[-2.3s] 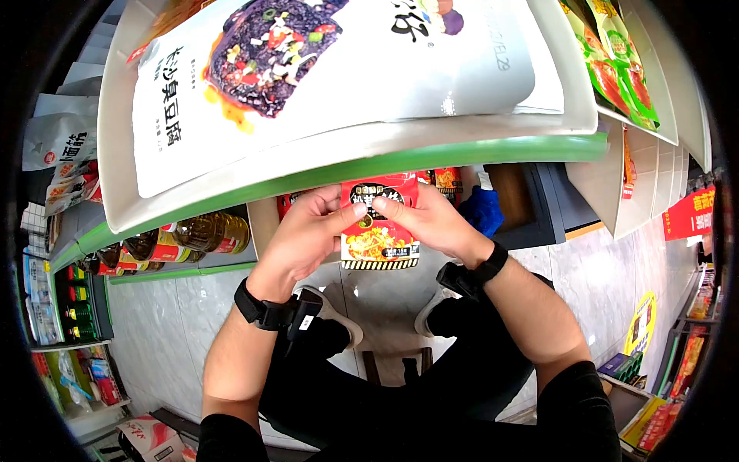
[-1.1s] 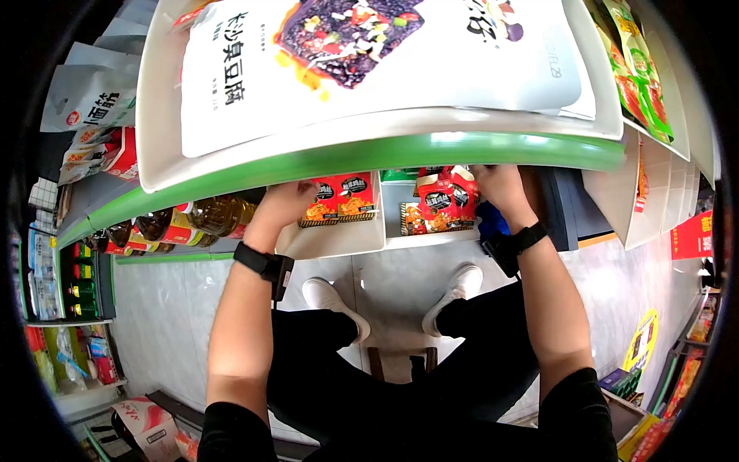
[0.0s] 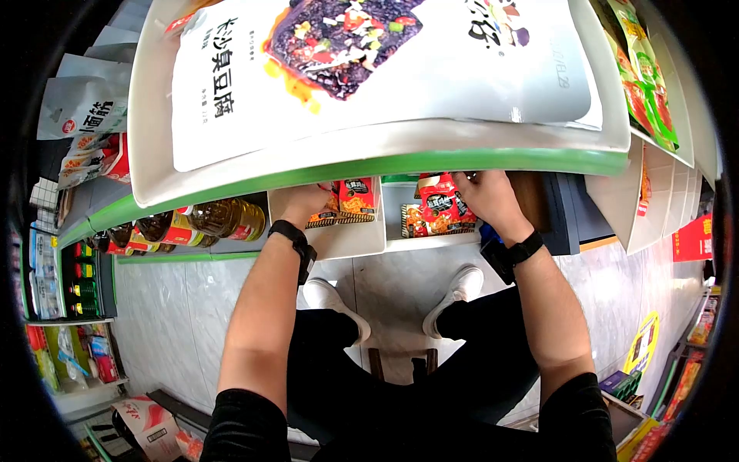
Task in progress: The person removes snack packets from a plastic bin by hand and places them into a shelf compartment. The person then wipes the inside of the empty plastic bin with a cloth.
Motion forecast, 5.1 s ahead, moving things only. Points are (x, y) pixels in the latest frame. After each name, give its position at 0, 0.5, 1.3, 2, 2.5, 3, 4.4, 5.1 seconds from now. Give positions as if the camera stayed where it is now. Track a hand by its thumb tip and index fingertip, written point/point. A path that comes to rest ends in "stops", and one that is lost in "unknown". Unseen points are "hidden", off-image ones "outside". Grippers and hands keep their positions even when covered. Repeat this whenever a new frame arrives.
bunch of red snack packets: (333, 202) (351, 202) (383, 209) (389, 220) (392, 221) (394, 216) (400, 201) (395, 217)
left hand: (325, 193)/(325, 187) (353, 205)/(349, 204) (369, 204)/(360, 208) (384, 195)/(386, 181) (383, 191)/(387, 180) (384, 198)/(388, 177) (410, 213)/(393, 182) (394, 207)/(398, 182)
right hand: (457, 172)/(458, 162) (453, 175)/(457, 163) (418, 169)/(409, 174) (402, 203)/(406, 168) (399, 202)/(391, 185) (399, 211)/(396, 177) (404, 215)/(421, 191) (406, 204)/(405, 186)

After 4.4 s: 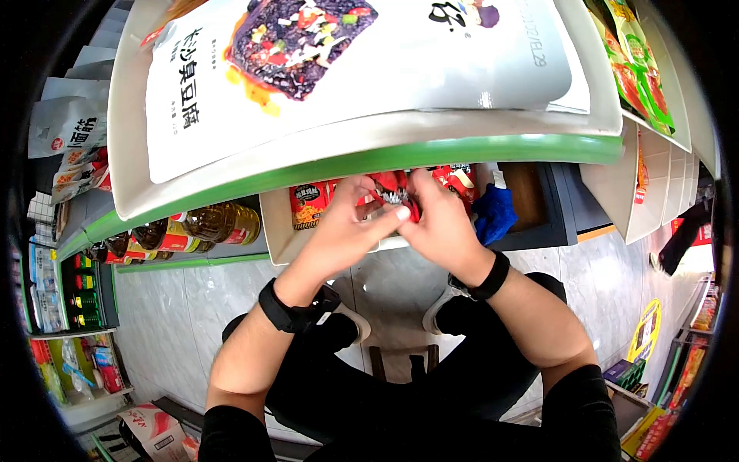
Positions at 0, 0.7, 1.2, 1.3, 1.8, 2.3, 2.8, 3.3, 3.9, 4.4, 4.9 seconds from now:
bunch of red snack packets: (390, 199) (385, 214) (379, 214) (379, 214) (380, 214) (390, 209) (383, 213) (380, 217) (379, 209) (439, 196) (438, 199)
left hand: (399, 210)/(382, 179) (382, 205)/(386, 179) (382, 206)/(382, 182) (382, 207)/(382, 181) (370, 202)/(375, 181) (355, 193)/(363, 183) (362, 201)/(369, 184) (382, 209)/(385, 187) (390, 210)/(389, 189) (387, 211)/(399, 202) (308, 194)/(297, 190)
right hand: (395, 213)/(411, 187) (395, 201)/(394, 183) (391, 203)/(385, 190) (390, 203)/(385, 189) (394, 198)/(388, 188) (426, 165)/(417, 161) (400, 187)/(393, 179) (390, 199)/(392, 195) (372, 244)/(390, 183) (452, 164)/(454, 142) (468, 148)/(470, 143)

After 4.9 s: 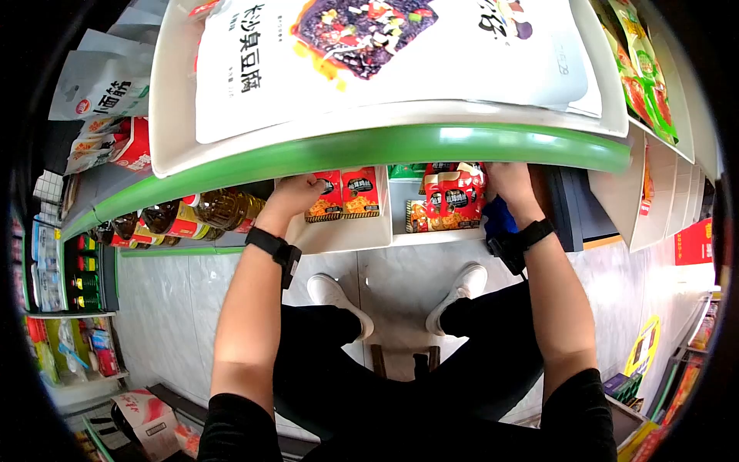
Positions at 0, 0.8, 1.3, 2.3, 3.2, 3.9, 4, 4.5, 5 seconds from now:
bunch of red snack packets: (326, 196) (337, 194) (338, 194) (355, 192) (348, 194) (364, 195) (357, 195) (450, 199) (456, 199)
left hand: (323, 187)/(312, 182) (339, 196)/(329, 199) (343, 196)/(334, 195) (343, 189)/(340, 188) (327, 171)/(322, 161) (348, 191)/(345, 192) (341, 180)/(337, 180) (389, 184)/(390, 171) (394, 192)/(396, 182)
right hand: (483, 151)/(485, 146) (469, 159)/(470, 153) (468, 160)/(468, 155) (466, 165)/(466, 154) (466, 169)/(467, 155) (462, 172)/(464, 158) (462, 173)/(464, 159) (411, 185)/(405, 172) (412, 211)/(401, 189)

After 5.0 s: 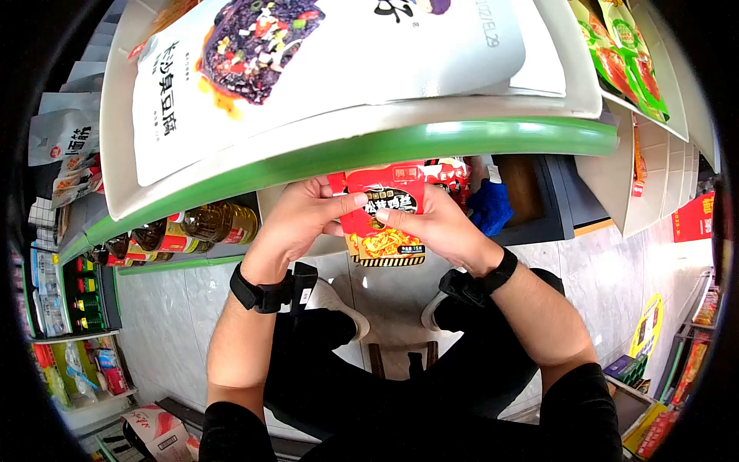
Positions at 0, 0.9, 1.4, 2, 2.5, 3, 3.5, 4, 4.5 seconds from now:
bunch of red snack packets: (381, 214) (387, 209) (386, 209) (398, 205) (367, 213) (384, 208) stops
left hand: (363, 196)/(366, 184) (345, 187)/(354, 182) (337, 184)/(344, 179) (383, 204)/(365, 170) (379, 185)/(388, 177) (373, 188)/(382, 175) (354, 176)/(368, 173) (362, 184)/(376, 178) (380, 203)/(382, 183)
right hand: (381, 214)/(370, 191) (401, 184)/(391, 172) (405, 179)/(395, 169) (399, 180)/(404, 157) (408, 181)/(383, 174) (416, 164)/(414, 153) (398, 188)/(391, 176) (391, 197)/(383, 184) (389, 193)/(382, 181)

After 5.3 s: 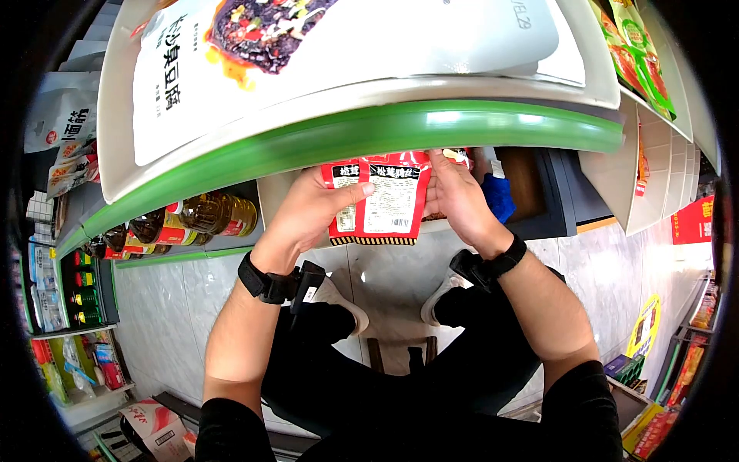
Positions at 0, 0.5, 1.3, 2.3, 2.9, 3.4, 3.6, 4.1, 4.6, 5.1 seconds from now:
bunch of red snack packets: (376, 199) (372, 199) (381, 201) (381, 203) (384, 204) (454, 165) (448, 172) (448, 172) (448, 172) hidden
red snack packet: (347, 186) (347, 186) (347, 186) (347, 186) (347, 186) (347, 186) (347, 186) (348, 184) (329, 183) (412, 206)
left hand: (373, 186)/(376, 167) (367, 179)/(368, 159) (365, 181)/(374, 168) (365, 177)/(374, 165) (369, 180)/(377, 166) (321, 167)/(323, 171) (322, 175)/(320, 179) (357, 190)/(347, 189) (315, 178)/(317, 172) (374, 202)/(368, 164)
right hand: (438, 141)/(405, 180) (409, 169)/(393, 167) (427, 157)/(402, 153) (420, 164)/(396, 157) (389, 192)/(392, 157) (474, 135)/(475, 128) (478, 131)/(482, 125) (458, 144)/(460, 132) (456, 144)/(458, 133) (406, 165)/(393, 158)

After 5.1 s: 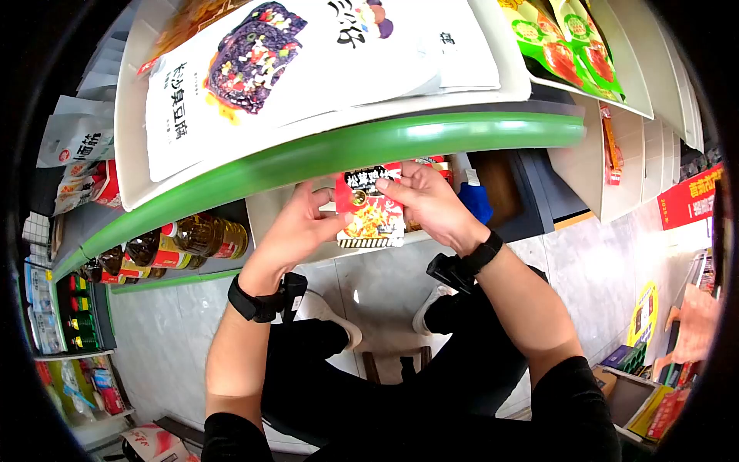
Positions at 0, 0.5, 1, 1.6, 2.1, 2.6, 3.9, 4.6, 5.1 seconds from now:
red snack packet: (369, 206) (361, 214) (363, 218) (358, 225) (376, 216) (372, 219) (371, 194) (437, 199) (437, 199)
left hand: (352, 215)/(346, 182) (350, 198)/(356, 196) (355, 205)/(362, 197) (336, 189)/(340, 178) (367, 217)/(360, 181) (359, 208)/(372, 193) (355, 201)/(355, 218) (331, 203)/(328, 206) (310, 180)/(314, 193)
right hand: (379, 179)/(368, 174) (377, 207)/(362, 198) (379, 186)/(367, 196) (372, 195)/(367, 207) (383, 180)/(378, 186) (373, 189)/(404, 164) (377, 190)/(375, 192) (447, 167)/(450, 155) (451, 162)/(445, 152)

